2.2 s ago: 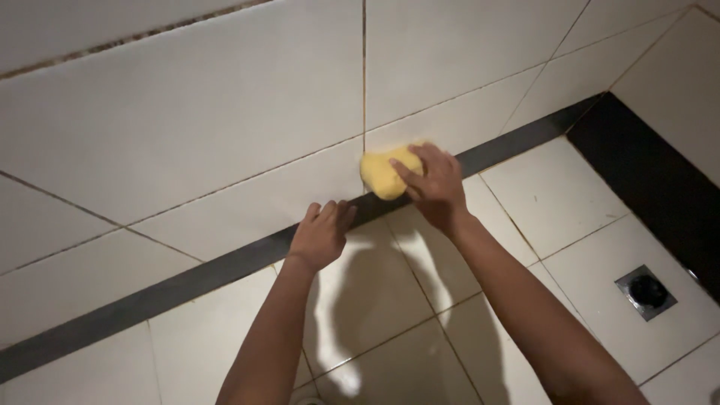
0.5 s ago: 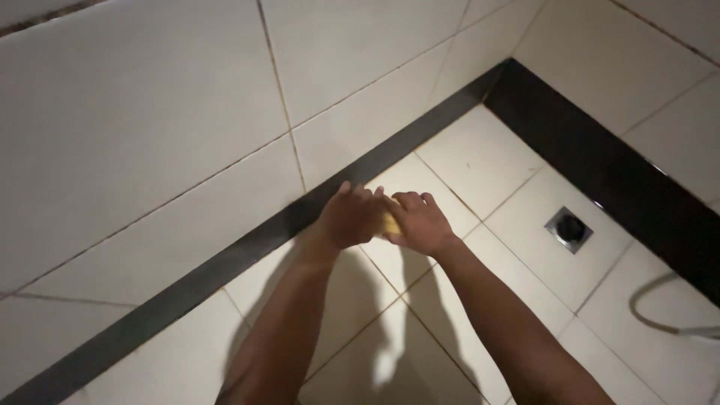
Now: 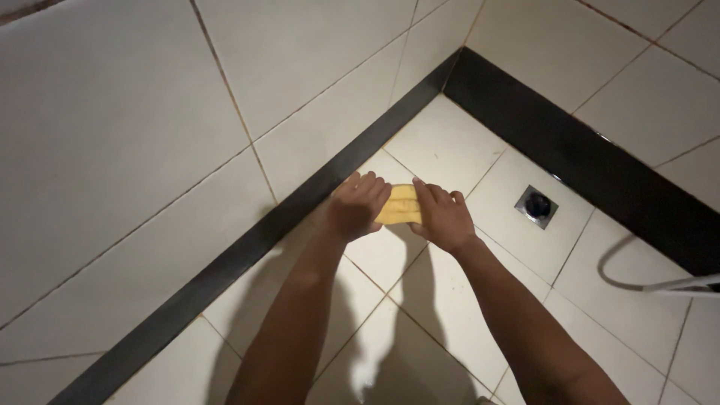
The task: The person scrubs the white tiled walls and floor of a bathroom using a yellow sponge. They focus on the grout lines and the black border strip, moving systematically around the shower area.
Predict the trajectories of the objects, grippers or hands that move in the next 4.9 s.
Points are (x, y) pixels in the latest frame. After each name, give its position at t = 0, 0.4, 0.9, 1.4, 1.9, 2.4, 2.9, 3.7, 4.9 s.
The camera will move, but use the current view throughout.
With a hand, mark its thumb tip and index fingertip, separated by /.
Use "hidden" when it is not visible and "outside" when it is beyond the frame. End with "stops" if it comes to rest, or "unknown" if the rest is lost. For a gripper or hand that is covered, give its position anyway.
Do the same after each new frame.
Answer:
yellow sponge: (398, 205) (401, 204) (409, 206) (430, 208) (467, 210) (428, 206) (378, 222) (329, 233) (297, 246)
left hand: (376, 219)/(383, 187) (384, 221)/(393, 180) (393, 213)/(398, 187) (419, 209)/(425, 201) (460, 220)/(458, 197) (400, 206)/(411, 190) (353, 215)/(356, 213) (312, 236)/(312, 233) (279, 281)/(278, 266)
right hand: (412, 228)/(418, 179) (412, 227)/(415, 181) (411, 229)/(417, 177) (440, 221)/(439, 202) (491, 212)/(480, 201) (449, 237)/(441, 184) (401, 237)/(378, 198) (349, 226)/(322, 218) (317, 236)/(307, 229)

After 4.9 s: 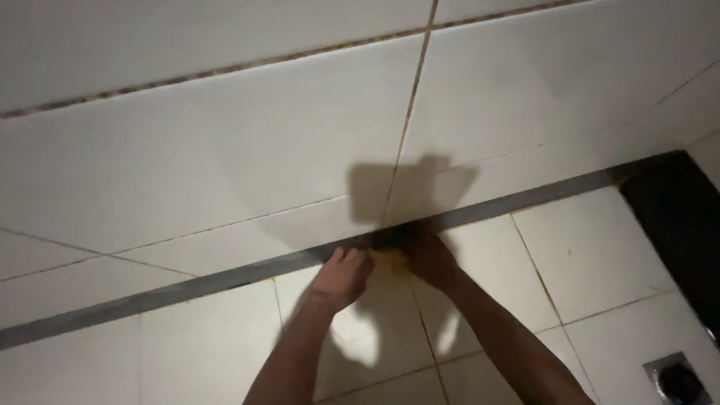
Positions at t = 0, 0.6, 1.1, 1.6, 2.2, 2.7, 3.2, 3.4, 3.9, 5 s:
yellow sponge: (389, 258) (411, 233) (523, 175) hidden (574, 152) (500, 230) (477, 224) (469, 242) (446, 251) (456, 226)
left hand: (362, 281)/(366, 267) (388, 271)/(394, 253) (488, 205)/(518, 167) unknown
right hand: (411, 258)/(405, 247) (434, 241)/(437, 229) (527, 187)/(556, 162) unknown

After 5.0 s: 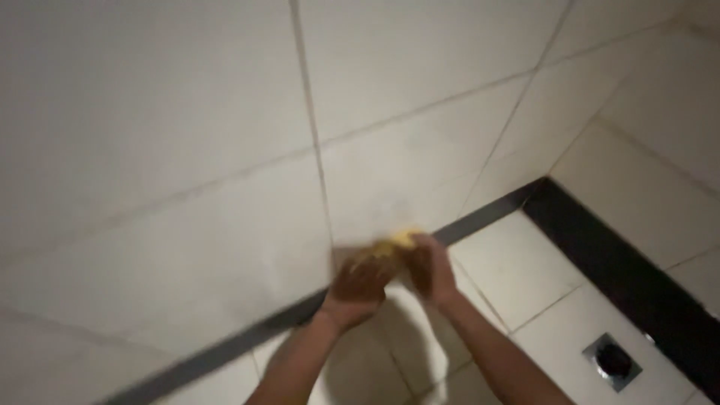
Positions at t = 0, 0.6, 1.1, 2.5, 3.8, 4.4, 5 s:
yellow sponge: (388, 250) (388, 272) (396, 153) outside outside (395, 112) (388, 190)
left hand: (383, 295)/(391, 278) (370, 147)/(375, 117) (348, 132)/(348, 102) (344, 154)/(343, 108) (362, 187)/(366, 152) (326, 214)/(325, 180) (314, 176)/(310, 134)
right hand: (405, 264)/(403, 252) (412, 301)/(405, 295) (413, 175)/(406, 164) (437, 38)/outside outside (389, 153)/(388, 113) (376, 227)/(379, 202)

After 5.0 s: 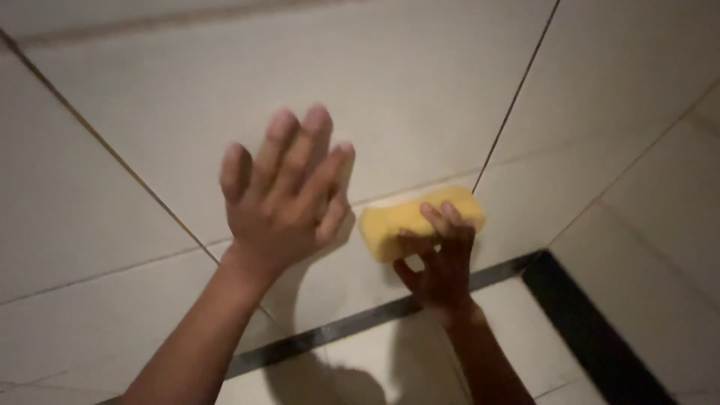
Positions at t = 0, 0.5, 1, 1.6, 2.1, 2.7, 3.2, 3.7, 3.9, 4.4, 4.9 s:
yellow sponge: (422, 223) (426, 266) (464, 239) (445, 273) (479, 300) (511, 358) (500, 330) (512, 341) (513, 346) (588, 386) outside
left hand: (334, 184)/(342, 139) (365, 270)/(387, 241) (352, 283)/(380, 253) (367, 288)/(398, 264) (415, 298)/(447, 273) (453, 352)/(493, 318) (486, 316)/(496, 306) (492, 324)/(520, 312) (491, 342)/(530, 319) (568, 390)/(616, 384) outside
right hand: (397, 256)/(406, 231) (405, 285)/(409, 270) (431, 256)/(445, 245) (431, 290)/(430, 275) (465, 302)/(465, 291) (481, 368)/(496, 331) (486, 349)/(514, 316) (504, 370)/(536, 334) (501, 365)/(535, 333) outside/(625, 403) outside

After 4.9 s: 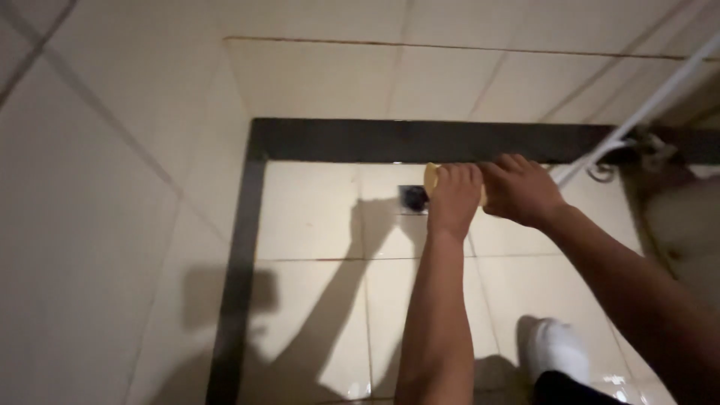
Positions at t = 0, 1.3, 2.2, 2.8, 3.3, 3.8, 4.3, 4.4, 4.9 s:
yellow sponge: (459, 185) (310, 309) outside outside hidden outside outside outside outside
left hand: (468, 186)/(466, 161) (295, 321)/(286, 313) outside outside unknown
right hand: (488, 205)/(482, 166) (329, 332)/(298, 297) outside outside/(193, 388) outside/(155, 356) outside/(133, 364) outside outside/(126, 397) (262, 348)/(247, 310)

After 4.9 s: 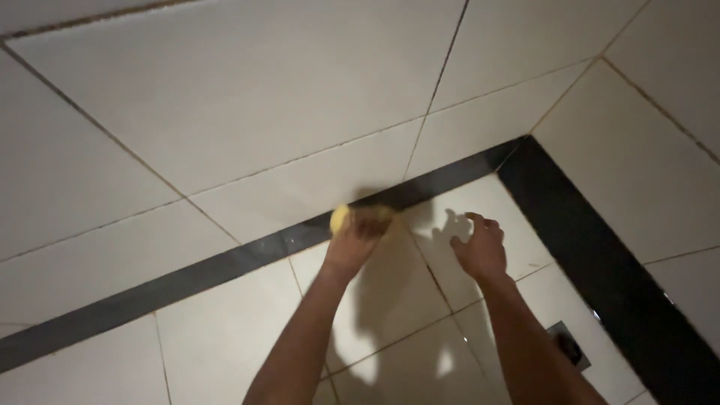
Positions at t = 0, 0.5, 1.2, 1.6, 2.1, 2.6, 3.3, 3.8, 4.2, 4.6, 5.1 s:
yellow sponge: (361, 220) (338, 225) (317, 251) (377, 241) (484, 128) (491, 113) (402, 86) (409, 84) (399, 221) (395, 228) outside
left hand: (370, 232)/(384, 211) (346, 235)/(359, 212) (321, 265)/(332, 239) (373, 253)/(383, 222) (377, 126)/(375, 42) (373, 113)/(380, 35) (304, 115)/(294, 33) (295, 141)/(310, 67) (308, 130)/(318, 54) (296, 131)/(313, 46) (351, 135)/(365, 66)
right hand: (451, 240)/(467, 214) (460, 236)/(474, 212) (416, 248)/(425, 213) (393, 264)/(395, 237) (511, 142)/(534, 89) (503, 134)/(523, 68) (422, 105)/(419, 49) (420, 115)/(411, 63) (392, 229)/(401, 211) (398, 239)/(415, 207) outside

